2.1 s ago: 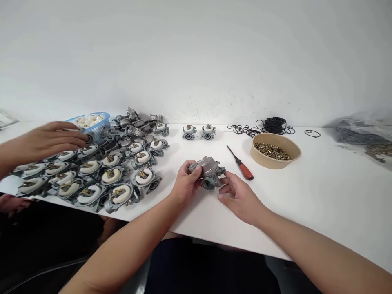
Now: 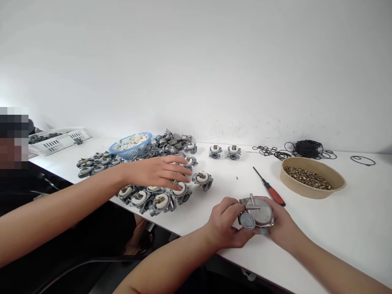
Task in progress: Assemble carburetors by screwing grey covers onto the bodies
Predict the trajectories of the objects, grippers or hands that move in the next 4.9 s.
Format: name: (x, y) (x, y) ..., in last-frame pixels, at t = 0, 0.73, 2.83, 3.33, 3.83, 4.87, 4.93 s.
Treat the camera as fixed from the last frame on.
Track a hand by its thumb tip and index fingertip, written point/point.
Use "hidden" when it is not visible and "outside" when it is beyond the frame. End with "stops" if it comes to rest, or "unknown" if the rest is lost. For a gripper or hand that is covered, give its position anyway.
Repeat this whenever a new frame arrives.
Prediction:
carburetor with grey cover fitted: (256, 215) (247, 179) hidden hidden hidden outside outside
carburetor body with white float: (202, 180) (202, 180) (202, 180) (202, 180) (202, 180) (229, 196) (236, 197)
left hand: (260, 234)/(250, 208) (246, 185)/(238, 178) unknown
right hand: (247, 224)/(247, 201) (250, 210)/(250, 192) (248, 216)/(240, 206) unknown

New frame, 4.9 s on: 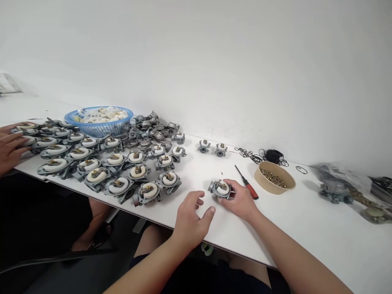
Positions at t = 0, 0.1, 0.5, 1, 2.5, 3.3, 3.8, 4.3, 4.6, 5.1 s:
carburetor body with white float: (221, 189) (227, 191) (232, 194) (230, 195) hidden hidden (234, 196) (232, 195) stops
grey metal carburetor cover: hidden hidden hidden hidden hidden (157, 127) (252, 169) (264, 224) (264, 224) (261, 200)
left hand: (210, 208)/(205, 196) (216, 206)/(208, 192) (225, 198)/(226, 186) (230, 214)/(234, 184) unknown
right hand: (219, 198)/(222, 182) (223, 199)/(227, 184) (233, 203)/(230, 183) (234, 199)/(228, 186) (186, 130)/(185, 129) (155, 131)/(158, 123) (254, 163)/(251, 159) (267, 219)/(267, 210) (264, 232)/(262, 211) (258, 209)/(266, 196)

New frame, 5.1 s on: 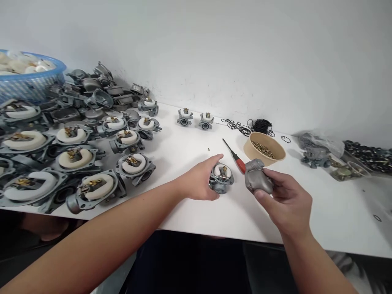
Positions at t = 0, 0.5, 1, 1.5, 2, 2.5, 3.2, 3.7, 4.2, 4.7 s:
grey metal carburetor cover: (257, 178) (224, 169) (226, 170) (227, 171) (230, 173) (228, 173) (222, 172) stops
left hand: (220, 196)/(221, 155) (222, 202)/(222, 153) (225, 202)/(220, 153) (224, 201)/(218, 151) (226, 204)/(218, 151) (222, 200)/(221, 157) (216, 195)/(222, 157) (216, 194)/(220, 153) (232, 191)/(222, 157) (224, 184)/(218, 160)
right hand: (254, 189)/(263, 172) (225, 181)/(228, 163) (222, 180)/(233, 166) (229, 179)/(234, 169) (229, 182)/(240, 171) (231, 182)/(240, 173) (236, 178)/(232, 171) (236, 178)/(232, 172) (235, 177)/(231, 172) (236, 175)/(230, 170)

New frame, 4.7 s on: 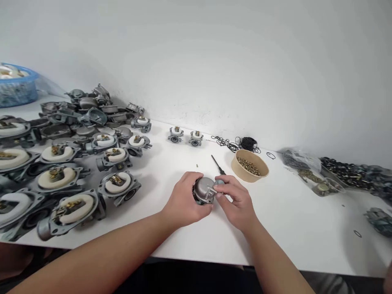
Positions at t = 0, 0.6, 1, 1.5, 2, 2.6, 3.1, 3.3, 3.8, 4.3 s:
small brass screw: hidden hidden hidden hidden hidden (244, 182) (212, 204) stops
right hand: (219, 193)/(213, 189) (220, 197)/(212, 187) (259, 164)/(254, 162) (240, 161)/(241, 159) (240, 159)/(242, 158) (246, 185)/(245, 184) (212, 206)/(213, 208) (213, 204)/(214, 205) (212, 202)/(214, 206) (212, 210)/(216, 202)

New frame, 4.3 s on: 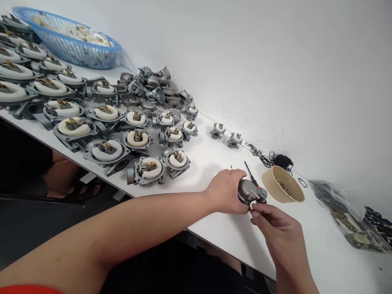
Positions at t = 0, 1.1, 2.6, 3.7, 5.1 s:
left hand: (248, 208)/(246, 178) (249, 208)/(247, 180) (248, 206)/(246, 183) (239, 204)/(243, 181) (249, 202)/(243, 177)
right hand: (251, 212)/(252, 206) (255, 211)/(255, 209) (259, 223)/(271, 214) (268, 181)/(270, 180) unknown

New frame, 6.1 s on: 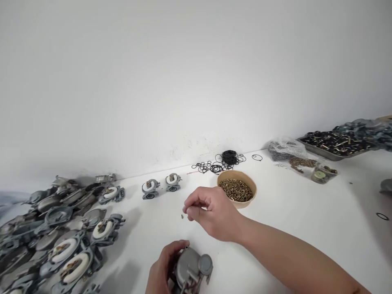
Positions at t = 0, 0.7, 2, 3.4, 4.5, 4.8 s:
carburetor body with white float: (185, 279) (185, 281) (189, 280) (188, 281) (192, 275) (191, 271)
grey metal carburetor cover: (190, 268) (190, 268) (192, 268) (190, 268) (192, 262) (191, 259)
small brass screw: (185, 213) (180, 240) (185, 246) (186, 244) (181, 246) hidden
left hand: (191, 290)/(185, 244) outside/(185, 243) outside/(188, 258) outside/(188, 253) outside/(189, 239) outside/(185, 232)
right hand: (189, 210)/(185, 211) (189, 239)/(176, 241) (192, 240)/(187, 253) (195, 239)/(193, 253) (177, 249)/(185, 250) (213, 219)/(221, 219)

